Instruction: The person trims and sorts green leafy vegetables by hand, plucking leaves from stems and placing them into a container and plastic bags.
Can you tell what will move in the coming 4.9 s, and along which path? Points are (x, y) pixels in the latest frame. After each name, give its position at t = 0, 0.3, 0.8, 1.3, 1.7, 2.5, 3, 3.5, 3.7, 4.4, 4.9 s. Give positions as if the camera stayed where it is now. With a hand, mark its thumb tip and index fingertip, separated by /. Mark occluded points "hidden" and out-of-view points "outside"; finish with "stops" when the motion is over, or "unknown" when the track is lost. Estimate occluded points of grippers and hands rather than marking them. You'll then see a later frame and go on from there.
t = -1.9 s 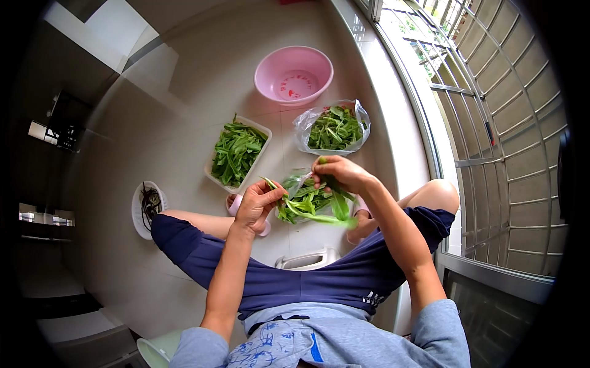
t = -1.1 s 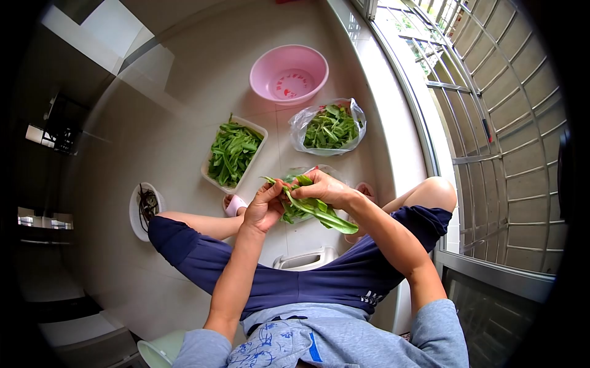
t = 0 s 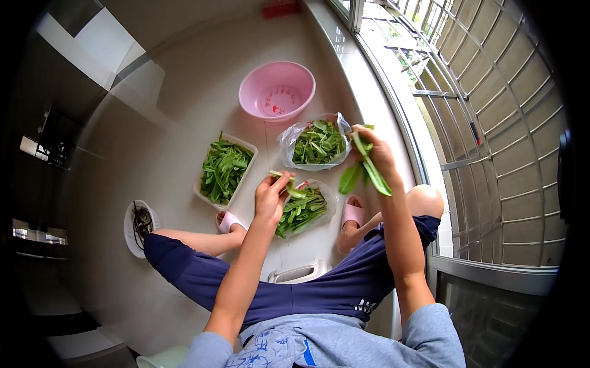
handful of green leaves: (363, 166) (359, 164) (316, 193) (313, 198) (278, 209) (228, 175) hidden hidden hidden hidden hidden
left hand: (285, 174)/(286, 173) (294, 138)/(294, 143) (288, 185)/(289, 181) (267, 185)/(268, 183) (237, 182)/(238, 177) (120, 171)/(122, 166) (120, 168)/(122, 162) (127, 164)/(130, 158) (126, 163)/(130, 157) (122, 165)/(124, 160) (122, 171)/(125, 166)
right hand: (361, 128)/(353, 129) (359, 129)/(354, 131) (294, 178)/(295, 178) (290, 183)/(289, 184) (259, 192)/(262, 198) (231, 174)/(230, 176) (224, 145)/(224, 142) (232, 152)/(230, 148) (231, 147)/(227, 145) (226, 162)/(219, 158) (208, 153)/(208, 154)

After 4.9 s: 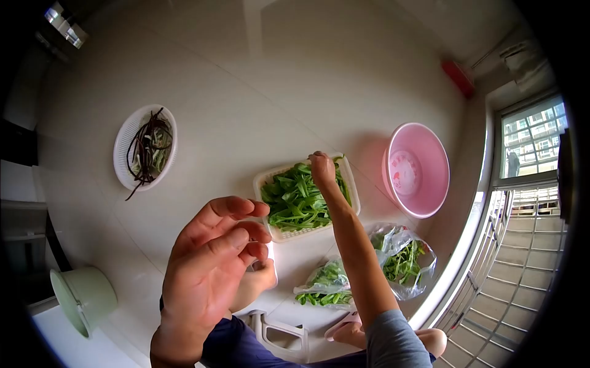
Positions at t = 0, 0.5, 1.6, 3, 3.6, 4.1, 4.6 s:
leafy green vegetable stalk: hidden hidden hidden (368, 323) (373, 324) (374, 330) (400, 316)
left hand: (240, 237)/(248, 205) (271, 258)/(278, 231) (411, 292)/(419, 271) (367, 326)/(372, 318) (391, 305)/(391, 300) (395, 312)/(393, 308) (396, 297)/(395, 294)
right hand: (313, 162)/(311, 160) (335, 185)/(332, 178) (356, 294)/(358, 287) (371, 330)/(372, 322) (362, 314)/(367, 303) (381, 336)/(380, 327) (400, 333)/(397, 331)

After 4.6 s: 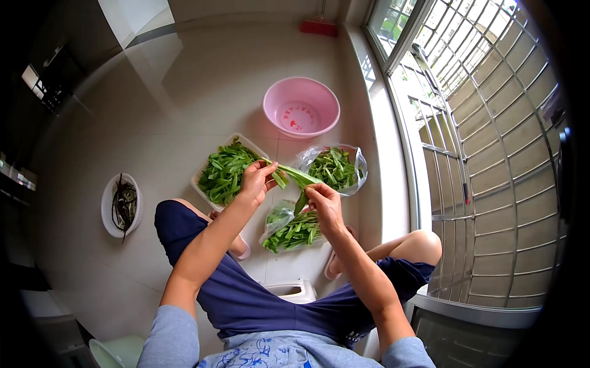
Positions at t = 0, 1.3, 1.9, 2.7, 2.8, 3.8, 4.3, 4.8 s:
leafy green vegetable stalk: (293, 176) (293, 223) (302, 221) (302, 222) (303, 224) (294, 219) (291, 218) (292, 224)
handful of green leaves: hidden hidden (327, 214) (335, 230) (336, 230) (321, 209) (343, 205) (343, 203)
left hand: (274, 164)/(273, 163) (300, 192)/(299, 194) (298, 183)/(296, 184) (300, 197)/(301, 196) (300, 203)/(302, 203) (293, 193)/(295, 191) (292, 187)/(292, 187) (296, 203)/(300, 201)
right hand: (308, 189)/(306, 190) (306, 203)/(304, 207) (318, 190)/(314, 193) (307, 208)/(309, 215) (307, 211)/(309, 217) (319, 190)/(316, 194) (350, 187)/(346, 193) (354, 182)/(348, 187)

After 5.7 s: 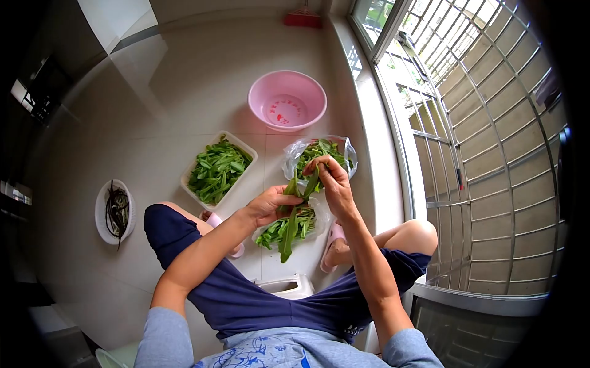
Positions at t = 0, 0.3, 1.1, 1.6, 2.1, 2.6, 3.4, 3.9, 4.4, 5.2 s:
leafy green vegetable stalk: (290, 219) (287, 211) (288, 206) (281, 215) (245, 215) (266, 189) (296, 202) (286, 197) (280, 196) (280, 198)
left hand: (300, 198)/(307, 193) (291, 186)/(294, 182) (286, 178)/(287, 174) (282, 189)/(282, 184) (245, 203)/(249, 198) (257, 174)/(258, 170) (291, 177)/(288, 179) (283, 172)/(284, 171) (275, 169)/(275, 168) (279, 173)/(276, 174)
right hand: (320, 164)/(312, 170) (324, 162)/(317, 167) (308, 173)/(300, 177) (318, 159)/(314, 157) (228, 131)/(228, 138) (289, 173)/(285, 174) (294, 188)/(293, 185) (299, 176)/(296, 182) (309, 168)/(309, 172) (313, 168)/(317, 173)

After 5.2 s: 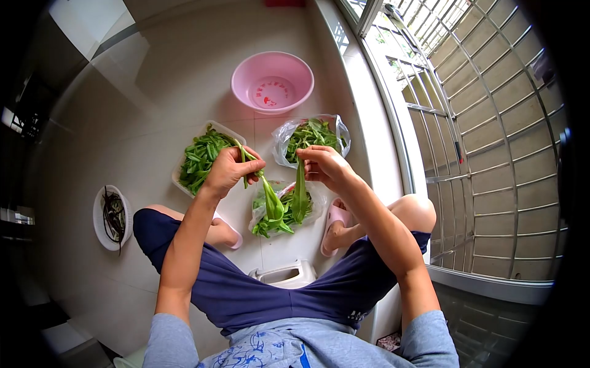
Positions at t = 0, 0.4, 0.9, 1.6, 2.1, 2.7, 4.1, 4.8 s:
leafy green vegetable stalk: (266, 189) (269, 190) (266, 183) (277, 180) (268, 157) hidden hidden hidden
handful of green leaves: (301, 191) (315, 202) (297, 204) (305, 190) (329, 169) (356, 152) (246, 143) hidden
left hand: (263, 162)/(260, 164) (266, 167)/(262, 168) (269, 167)/(265, 169) (264, 163)/(263, 162) (278, 154)/(276, 152) (294, 132)/(297, 132) (253, 172)/(252, 175) (117, 148)/(121, 148)
right hand: (299, 152)/(305, 157) (279, 177)/(282, 173) (277, 191)/(278, 187) (287, 162)/(285, 168) (324, 141)/(318, 143) (355, 119)/(350, 122) (257, 119)/(253, 116) (196, 147)/(204, 146)

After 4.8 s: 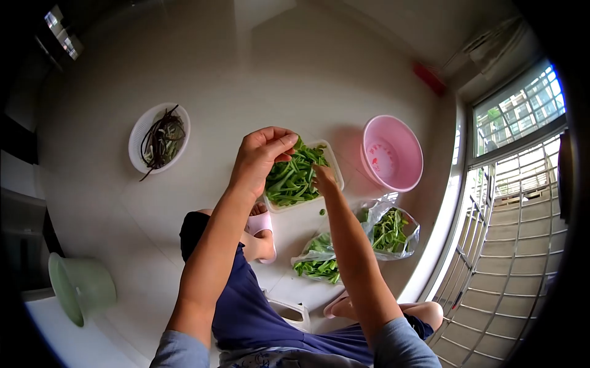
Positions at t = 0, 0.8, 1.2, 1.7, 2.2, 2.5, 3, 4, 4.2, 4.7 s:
small leafy green sprig: hidden hidden hidden hidden hidden hidden hidden (346, 289) (362, 301) (374, 311)
left hand: (294, 136)/(295, 137) (377, 198)/(374, 193) (370, 202)/(370, 197) (373, 207)/(370, 203) (343, 204)/(344, 196) (337, 199)/(339, 190) (375, 210)/(372, 206) (372, 230)/(370, 224) (366, 276)/(365, 265) (378, 295)/(377, 292)
right hand: (311, 164)/(314, 166) (422, 220)/(425, 214) (374, 240)/(378, 234) (363, 241)/(369, 235) (327, 214)/(328, 208) (324, 214)/(323, 212) (405, 239)/(406, 233) (353, 286)/(351, 283) (369, 301)/(368, 298) (382, 309)/(384, 303)

